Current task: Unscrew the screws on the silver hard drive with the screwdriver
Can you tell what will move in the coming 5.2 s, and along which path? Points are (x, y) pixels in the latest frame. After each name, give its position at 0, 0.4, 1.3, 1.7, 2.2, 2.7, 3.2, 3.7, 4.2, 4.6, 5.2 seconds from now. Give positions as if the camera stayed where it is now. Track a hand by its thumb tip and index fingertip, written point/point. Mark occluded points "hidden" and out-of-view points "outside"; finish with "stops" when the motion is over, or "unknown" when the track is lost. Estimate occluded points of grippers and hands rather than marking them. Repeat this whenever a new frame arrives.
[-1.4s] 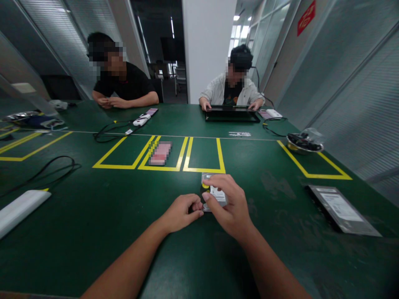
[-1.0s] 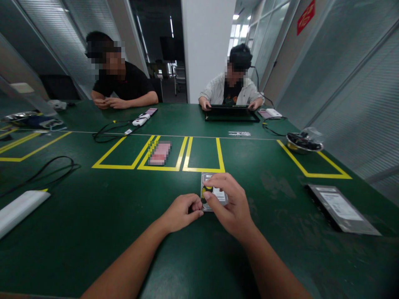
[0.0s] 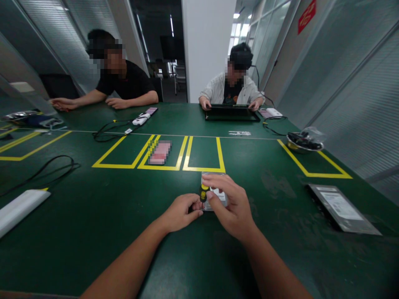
right hand: (211, 193)/(202, 186) (211, 193)/(203, 183) (205, 197)/(203, 187) (203, 198)/(207, 191) (205, 198)/(204, 189) (205, 199)/(204, 189) (204, 197)/(208, 190) (211, 195)/(201, 186) (206, 197)/(204, 186) (203, 197)/(202, 186) (208, 194)/(200, 185)

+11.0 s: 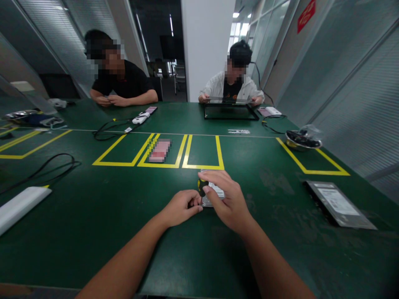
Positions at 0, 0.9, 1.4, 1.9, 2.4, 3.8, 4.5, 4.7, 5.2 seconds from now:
right hand: (208, 188)/(197, 177) (206, 190)/(207, 181) (211, 189)/(203, 178) (206, 189)/(205, 180) (207, 188)/(204, 176) (202, 190)/(200, 178) stops

